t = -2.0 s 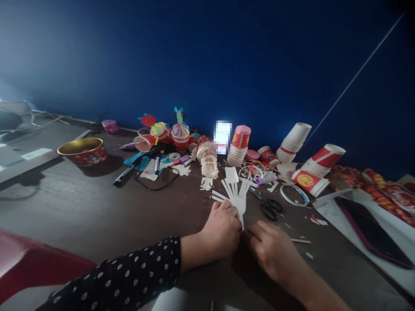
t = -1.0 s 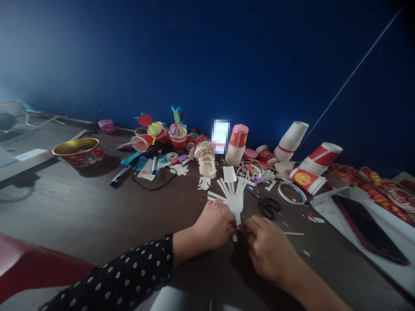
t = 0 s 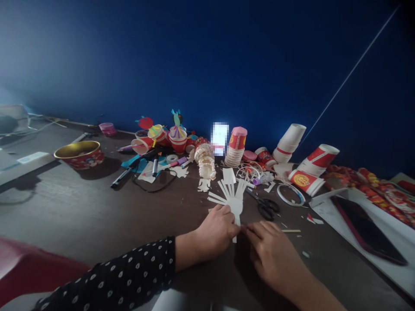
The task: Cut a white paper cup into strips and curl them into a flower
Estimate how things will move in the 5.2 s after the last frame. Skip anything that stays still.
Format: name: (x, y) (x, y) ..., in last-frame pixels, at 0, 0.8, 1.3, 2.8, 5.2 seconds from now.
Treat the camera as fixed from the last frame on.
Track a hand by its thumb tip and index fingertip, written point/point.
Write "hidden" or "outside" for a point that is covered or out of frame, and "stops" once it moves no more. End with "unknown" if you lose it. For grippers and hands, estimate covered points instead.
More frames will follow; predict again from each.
right hand: (253, 246)/(241, 235) (250, 242)/(244, 243) (248, 238)/(242, 239) (262, 238)/(244, 221) (269, 239)/(247, 220)

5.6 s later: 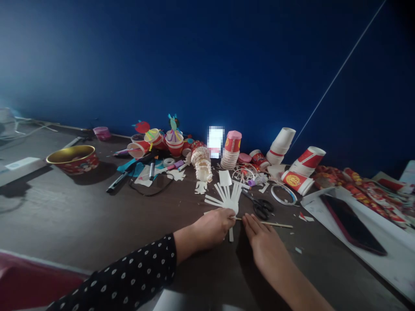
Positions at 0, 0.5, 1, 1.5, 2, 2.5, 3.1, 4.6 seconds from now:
left hand: (227, 227)/(230, 231) (227, 230)/(233, 232) (226, 227)/(237, 224) (231, 227)/(234, 226) (228, 226)/(237, 224) (235, 215)/(235, 221) (228, 213)/(231, 217) (233, 214)/(236, 218)
right hand: (256, 234)/(241, 220) (252, 228)/(239, 217) (246, 221)/(240, 221) (250, 221)/(240, 217) (246, 222)/(241, 226) stops

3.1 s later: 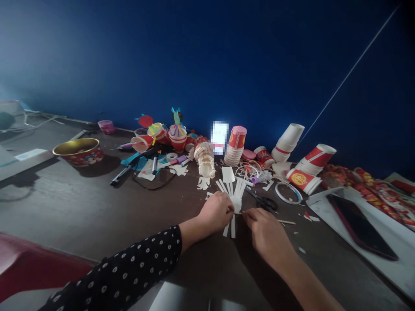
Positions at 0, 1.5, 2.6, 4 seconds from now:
left hand: (230, 210)/(233, 214) (235, 210)/(238, 215) (235, 215)/(234, 218) (239, 213)/(234, 215)

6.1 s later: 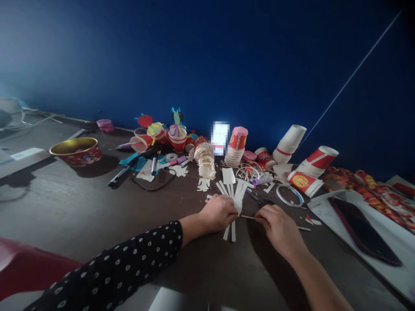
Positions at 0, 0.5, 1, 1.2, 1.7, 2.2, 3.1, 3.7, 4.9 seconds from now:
thin wooden stick: (275, 223) (272, 223) (267, 226) (264, 225) (264, 226) (264, 226) (266, 231) stops
left hand: (236, 216)/(233, 220) (238, 214)/(235, 217) (237, 214)/(234, 218) (238, 214)/(234, 218) (237, 214)/(234, 214) (234, 229)/(232, 233) (237, 238)/(230, 233) (236, 232)/(231, 233) (232, 225)/(230, 229)
right hand: (259, 215)/(256, 222) (257, 217)/(255, 222) (252, 221)/(250, 228) (251, 221)/(248, 226) (251, 223)/(247, 227) (249, 223)/(248, 228) (250, 229)/(251, 235) (248, 231)/(248, 235) (238, 229)/(238, 233)

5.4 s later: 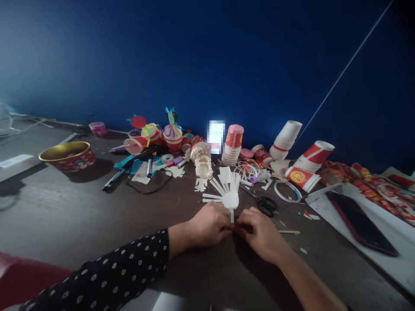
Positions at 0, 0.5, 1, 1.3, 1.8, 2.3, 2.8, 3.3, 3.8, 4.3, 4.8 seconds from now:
left hand: (230, 230)/(229, 234) (227, 230)/(227, 233) (226, 233)/(229, 229) (228, 231)/(229, 230) (230, 229)/(229, 230) (228, 230)/(228, 229) (228, 229)/(228, 231) (229, 227)/(228, 233) (227, 226)/(230, 229) (223, 226)/(229, 227) (224, 225)/(228, 229)
right hand: (237, 228)/(237, 233) (239, 229)/(238, 236) (242, 228)/(238, 234) (241, 228)/(237, 233) (240, 228)/(237, 233) (241, 230)/(237, 236) (243, 228)/(240, 237) (253, 245)/(235, 234) (251, 244)/(234, 231) (249, 239)/(234, 227) (250, 233)/(234, 227)

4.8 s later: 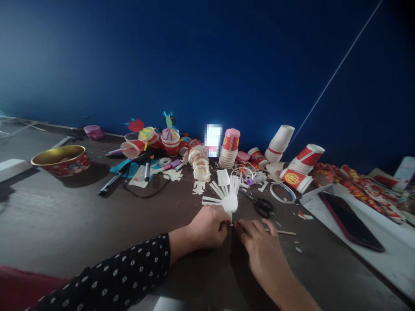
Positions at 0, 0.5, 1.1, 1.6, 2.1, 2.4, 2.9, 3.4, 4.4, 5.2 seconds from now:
thin wooden stick: (262, 229) (261, 226) (261, 224) (260, 223) (260, 221) stops
left hand: (222, 227)/(226, 231) (223, 224)/(224, 228) (228, 220)/(224, 227) (225, 221)/(226, 224) (223, 220)/(226, 221) (226, 217)/(224, 222) (228, 214)/(225, 219) (231, 214)/(225, 218) stops
right hand: (247, 235)/(232, 228) (245, 228)/(233, 223) (254, 234)/(237, 215) (251, 233)/(235, 223) (248, 224)/(235, 216) (249, 223)/(236, 214) (245, 220)/(237, 215) (250, 223)/(236, 211) (244, 218)/(238, 222) (244, 219)/(239, 223)

